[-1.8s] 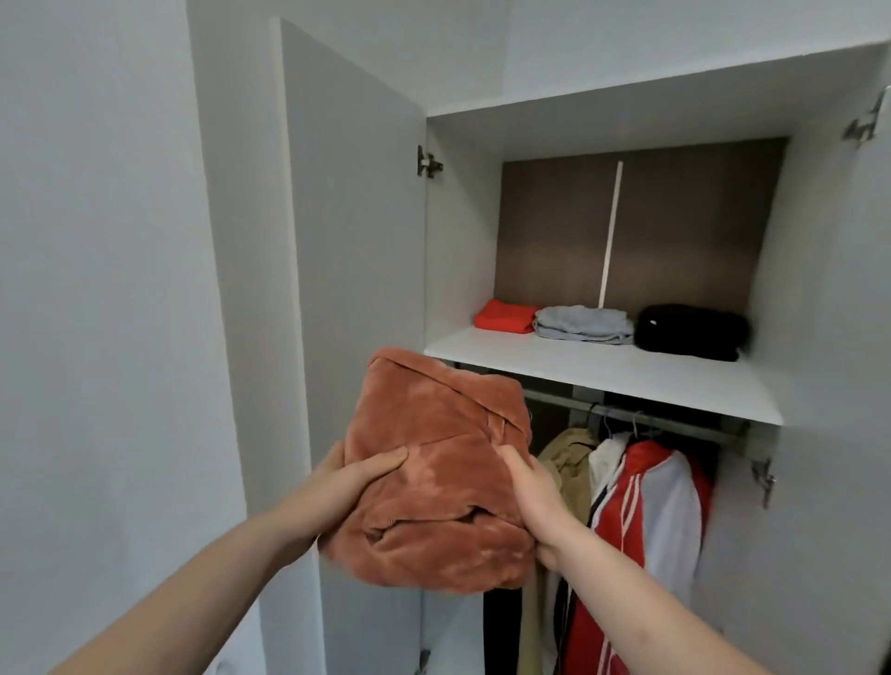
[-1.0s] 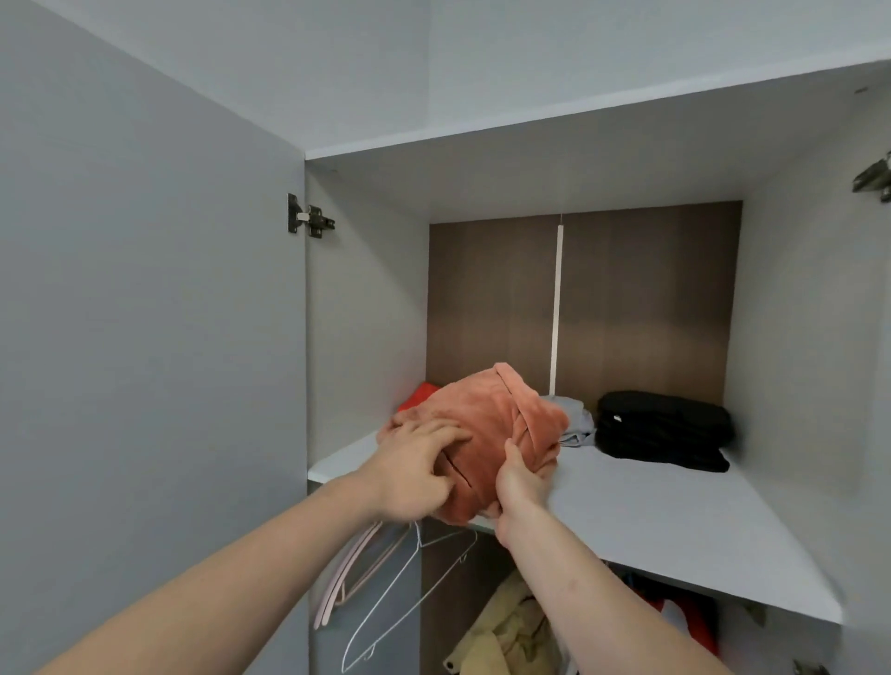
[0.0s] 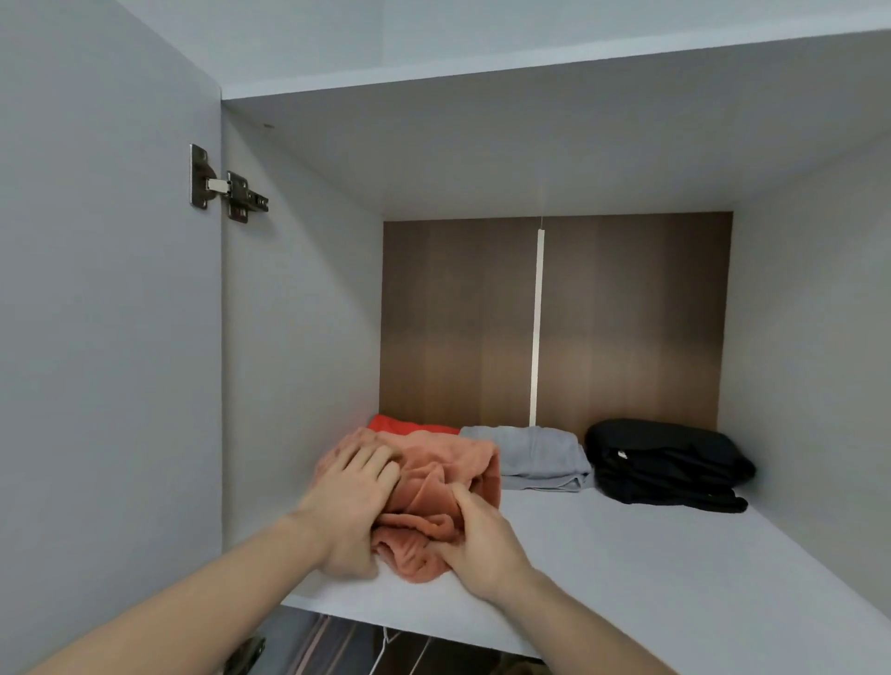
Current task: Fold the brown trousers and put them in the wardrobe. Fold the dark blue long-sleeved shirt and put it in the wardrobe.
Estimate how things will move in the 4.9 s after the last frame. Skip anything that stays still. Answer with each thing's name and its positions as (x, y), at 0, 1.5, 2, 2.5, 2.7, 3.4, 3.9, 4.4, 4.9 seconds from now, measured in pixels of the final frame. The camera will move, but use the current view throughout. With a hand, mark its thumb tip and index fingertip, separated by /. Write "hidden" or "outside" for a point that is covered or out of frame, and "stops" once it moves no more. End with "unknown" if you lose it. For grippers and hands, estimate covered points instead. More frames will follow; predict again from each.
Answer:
rust-brown fleece trousers: (418, 490) (375, 462) (389, 468) (389, 468) (389, 468) hidden hidden hidden hidden
left hand: (381, 556)/(396, 483) (430, 515)/(426, 461) (422, 529)/(401, 464) (351, 628)/(346, 572) outside unknown
right hand: (426, 539)/(433, 491) (465, 537)/(479, 503) (486, 539)/(472, 505) (440, 577)/(431, 529) (381, 646)/(368, 592) unknown

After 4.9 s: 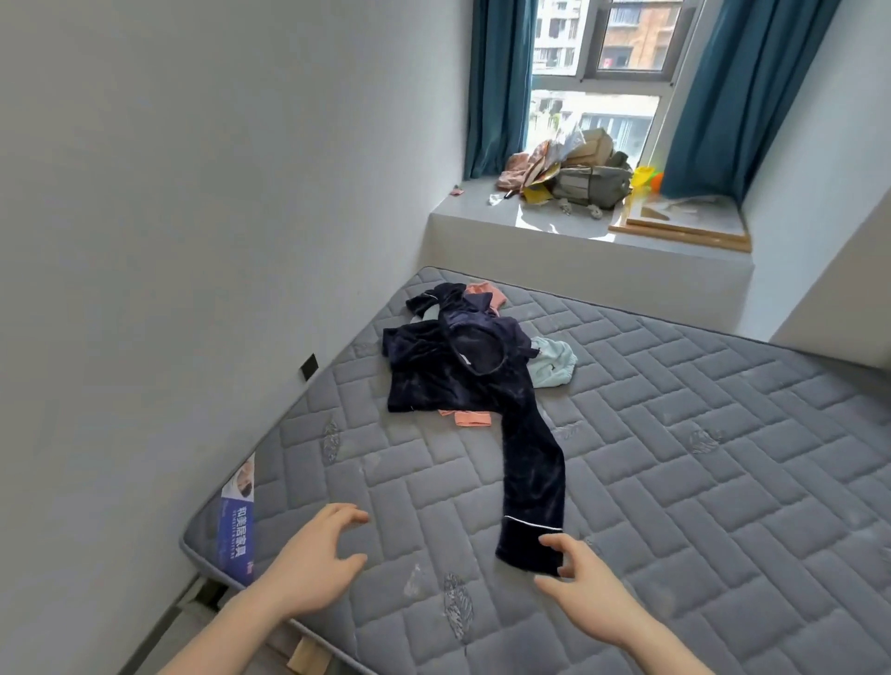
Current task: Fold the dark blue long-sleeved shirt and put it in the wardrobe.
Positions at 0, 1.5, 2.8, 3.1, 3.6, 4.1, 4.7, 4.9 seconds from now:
dark blue velvet long-sleeved shirt: (462, 365) (467, 376) (525, 556) (527, 537) (513, 558) (438, 594) (451, 551) (479, 458)
left hand: (360, 555)/(369, 519) (409, 417)/(409, 408) (551, 538)/(566, 462) (523, 598)/(514, 559) (471, 481)/(492, 481) (335, 520)/(334, 491) (330, 387)/(331, 391) (366, 272)/(368, 274)
right hand: (536, 578)/(537, 541) (477, 531)/(486, 511) (589, 513)/(590, 507) (599, 489)/(612, 489) (600, 604)/(618, 541) (503, 525)/(513, 524) (544, 475)/(553, 500) (617, 353)/(613, 374)

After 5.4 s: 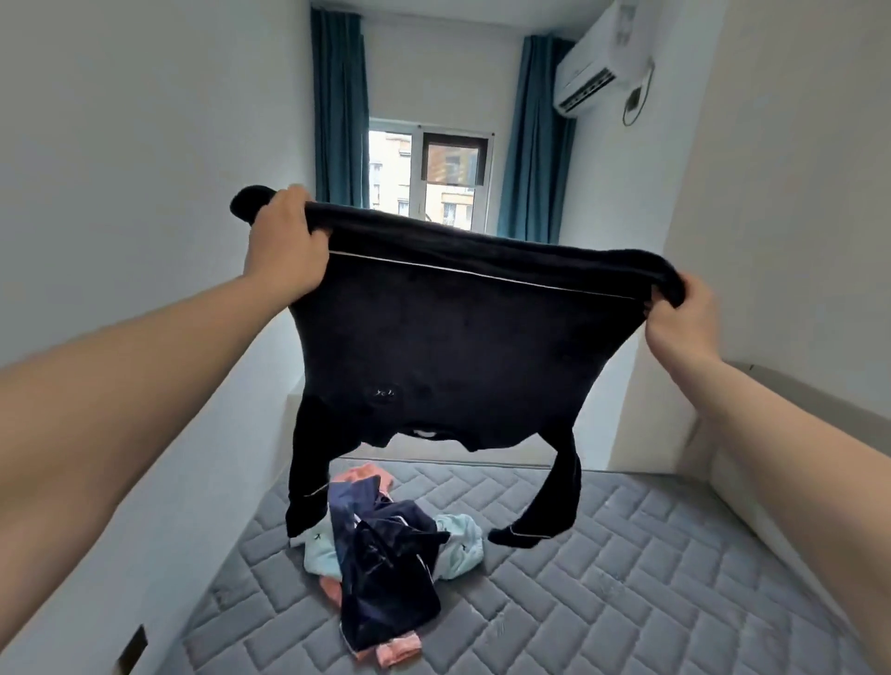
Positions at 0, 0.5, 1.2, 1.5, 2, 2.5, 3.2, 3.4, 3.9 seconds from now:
dark blue velvet long-sleeved shirt: (445, 341) (423, 547) outside outside outside outside outside outside outside
left hand: (316, 225)/(313, 217) (293, 615)/(290, 606) outside outside outside outside outside outside outside
right hand: (661, 296)/(648, 288) (643, 613)/(617, 583) outside outside outside outside outside outside outside

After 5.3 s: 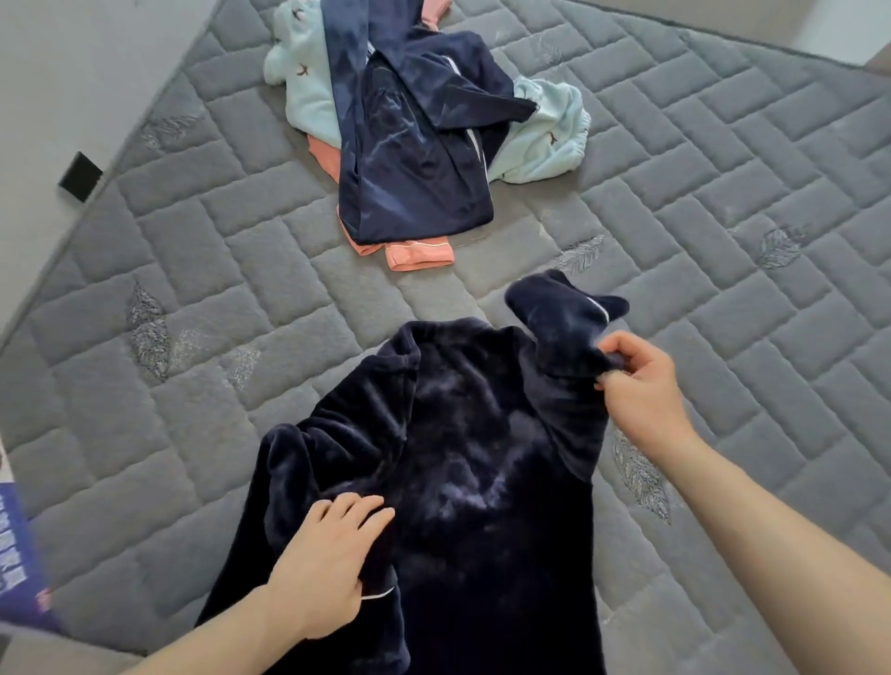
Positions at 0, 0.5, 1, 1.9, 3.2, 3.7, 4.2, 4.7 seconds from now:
dark blue velvet long-sleeved shirt: (452, 515) (426, 544) (430, 539) (427, 522) (453, 535) (449, 544) (461, 545) (483, 552)
left hand: (348, 588)/(387, 519) (325, 627)/(319, 650) (326, 622)/(374, 610) (290, 631)/(210, 572) outside/(582, 651) outside/(535, 664) (438, 423)/(409, 424) (516, 417)/(483, 423)
right hand: (606, 380)/(591, 364) (557, 585)/(539, 566) (486, 481)/(480, 468) outside/(466, 633) outside outside/(559, 664) (502, 538)/(520, 507) (569, 516)/(590, 499)

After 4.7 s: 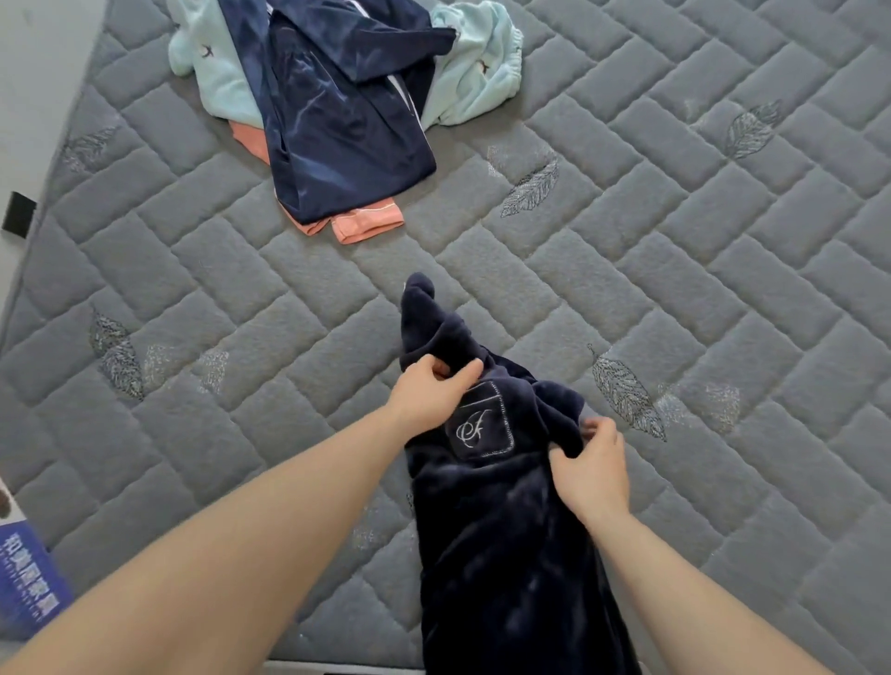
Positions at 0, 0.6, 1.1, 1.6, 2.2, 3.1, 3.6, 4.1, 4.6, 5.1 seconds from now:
dark blue velvet long-sleeved shirt: (501, 501) (501, 506) (505, 494) (499, 504) (504, 504) (513, 543) (498, 563) (496, 581) (496, 566) (506, 530)
left hand: (481, 364)/(454, 377) (467, 363)/(435, 347) (460, 347)/(480, 313) (462, 483)/(503, 475) (486, 600)/(542, 572) (496, 613)/(518, 620) (453, 602)/(392, 571) (434, 651)/(428, 627) (456, 588)/(459, 559) (449, 582)/(452, 565)
right hand: (555, 450)/(574, 431) (513, 473)/(538, 414) (539, 484)/(566, 459) (603, 450)/(582, 443) (534, 512)/(544, 498) (646, 502)/(666, 468) (540, 529)/(577, 500) (559, 590)/(570, 554) (524, 607)/(533, 569) (583, 562)/(612, 498)

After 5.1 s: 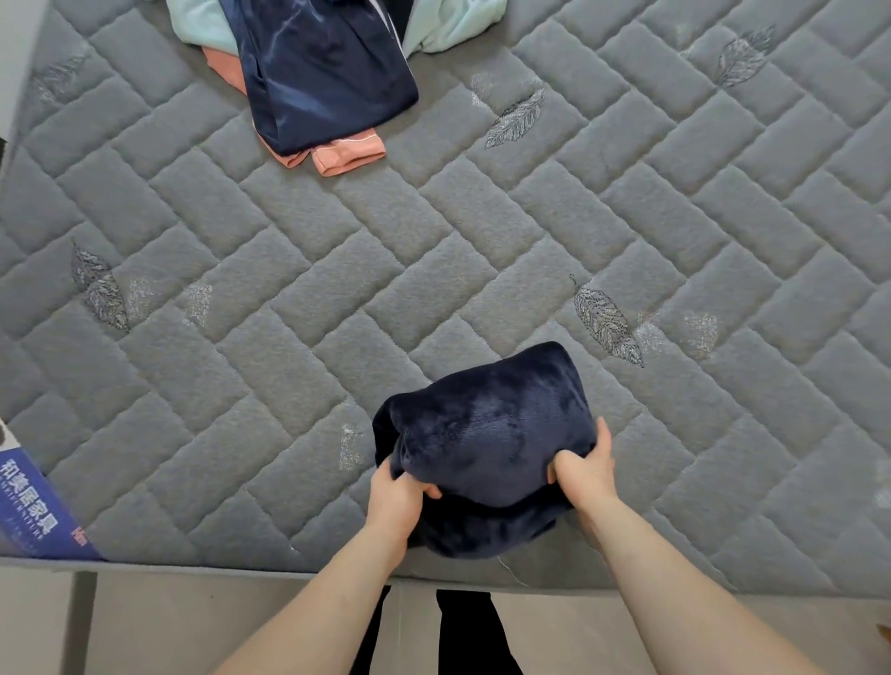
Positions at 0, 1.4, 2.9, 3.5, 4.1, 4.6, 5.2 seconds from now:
dark blue velvet long-sleeved shirt: (484, 445) (446, 426) hidden hidden hidden hidden hidden
left hand: (428, 487)/(432, 475) (423, 449)/(392, 419) unknown
right hand: (558, 472)/(589, 420) (501, 454)/(500, 420) unknown

